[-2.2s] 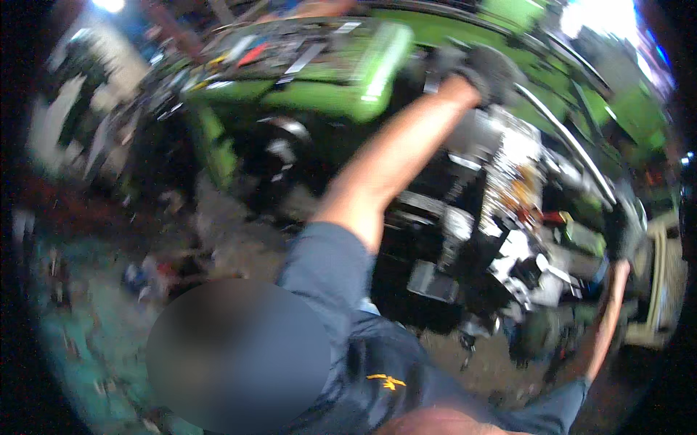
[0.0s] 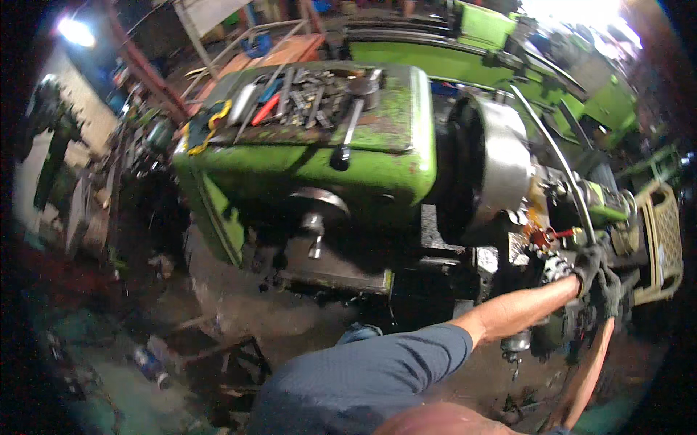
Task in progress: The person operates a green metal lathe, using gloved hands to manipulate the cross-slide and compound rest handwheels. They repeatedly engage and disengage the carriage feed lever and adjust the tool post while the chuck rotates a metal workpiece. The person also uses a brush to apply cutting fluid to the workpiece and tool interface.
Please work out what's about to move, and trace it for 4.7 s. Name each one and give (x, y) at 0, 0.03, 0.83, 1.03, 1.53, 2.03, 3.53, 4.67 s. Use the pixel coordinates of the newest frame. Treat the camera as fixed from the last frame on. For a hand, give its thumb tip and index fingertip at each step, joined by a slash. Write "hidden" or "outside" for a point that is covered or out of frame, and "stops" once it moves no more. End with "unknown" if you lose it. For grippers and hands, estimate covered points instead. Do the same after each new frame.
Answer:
steel extension pipe: (582, 209) (583, 214) (567, 263) (564, 261) (548, 333) (554, 306) (558, 307) hidden
T-handle chuck key: (534, 116) (528, 112) (544, 132) (544, 145) (510, 122) (500, 263) (332, 259) (332, 259)
steel gear lever with black knob: (348, 136) (348, 136) (348, 136) (348, 136) (348, 136) (348, 136) (344, 137) (419, 144)
left hand: (601, 242)/(602, 251) (598, 236)/(600, 245) (553, 247)/(559, 236) (544, 154)/(557, 139) (520, 127)/(515, 121) (501, 260)/(497, 258) (329, 162)/(330, 148) (422, 291)/(425, 280)
right hand: (599, 268)/(595, 267) (596, 265)/(593, 265) (558, 302)/(558, 307) (554, 297)/(553, 303) (542, 370)/(539, 376) (543, 336)/(539, 343) (553, 318)/(547, 319) (551, 308)/(548, 306)

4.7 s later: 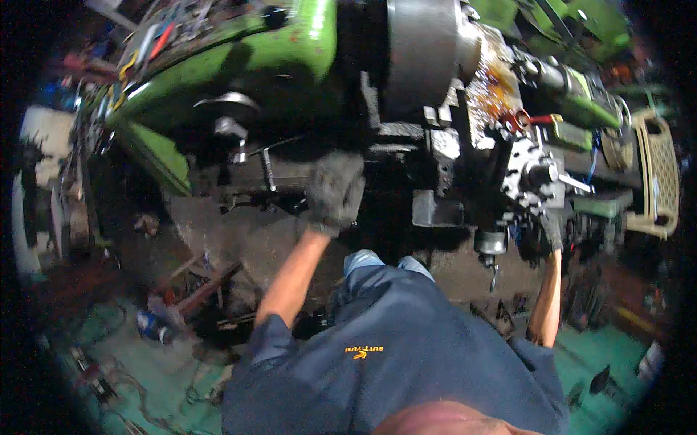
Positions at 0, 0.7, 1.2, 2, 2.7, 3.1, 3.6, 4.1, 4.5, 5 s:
red-handled brush: (542, 120) (542, 120) (542, 120) (537, 110) (529, 72) (525, 60) (544, 97) (504, 59) stops
left hand: (355, 183)/(356, 169) (348, 196)/(348, 202) (374, 273)/(373, 272) (397, 286)/(395, 285) (388, 295)/(385, 292) (377, 290)/(373, 285) (388, 260)/(387, 262) (391, 286)/(383, 286) (400, 294)/(401, 297) (402, 282)/(403, 284)
right hand: (530, 212)/(526, 209) (543, 235)/(536, 233) (573, 148)/(570, 145) (537, 109)/(536, 104) (551, 74)/(543, 72) (541, 57)/(540, 57) (561, 96)/(559, 92) (519, 60)/(515, 56) stops

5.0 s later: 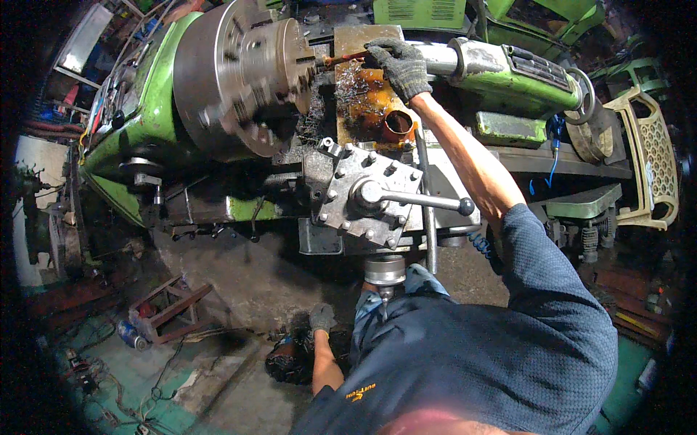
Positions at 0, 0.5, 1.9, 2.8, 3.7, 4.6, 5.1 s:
red-handled brush: (351, 57) (348, 56) (419, 118) (413, 98) stops
green lathe tailstock: (514, 79) (514, 79) (514, 79) (495, 97) (501, 90) (486, 83) (519, 80)
left hand: (329, 307)/(331, 309) (327, 308)/(326, 306) (319, 233)/(293, 220) (367, 198)/(353, 176) (371, 222)/(361, 201) (366, 218)/(360, 193) (380, 204)/(370, 174)
right hand: (369, 51)/(370, 47) (365, 50)/(366, 46) (419, 108)/(422, 89) (539, 118)/(534, 120) (544, 126)/(538, 127) (534, 119)/(528, 122) (527, 135)/(521, 125)

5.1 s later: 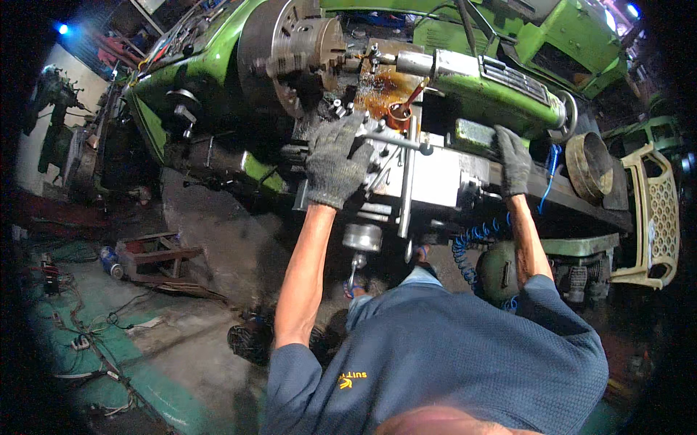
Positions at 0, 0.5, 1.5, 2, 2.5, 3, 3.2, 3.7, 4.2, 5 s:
steel gear lever with black knob: (178, 46) (178, 46) (178, 46) (178, 46) (178, 46) (178, 46) (196, 36) (198, 32) (203, 30) (203, 33)
green lathe tailstock: (501, 91) (473, 90) stops
left hand: (364, 149)/(360, 121) (295, 312)/(295, 309) (255, 220)/(264, 222) (261, 190)/(274, 196) (261, 187)/(262, 191) (189, 82)/(186, 74) (196, 41)/(197, 35) (202, 34)/(200, 35) stops
right hand: (504, 136)/(501, 130) (377, 139)/(393, 137) (445, 143)/(438, 139) (444, 172)/(452, 178) (441, 167)/(454, 171) (440, 168)/(454, 173) (438, 167)/(452, 170) (437, 165)/(449, 165) (439, 165)/(450, 165) (441, 165)/(451, 172)

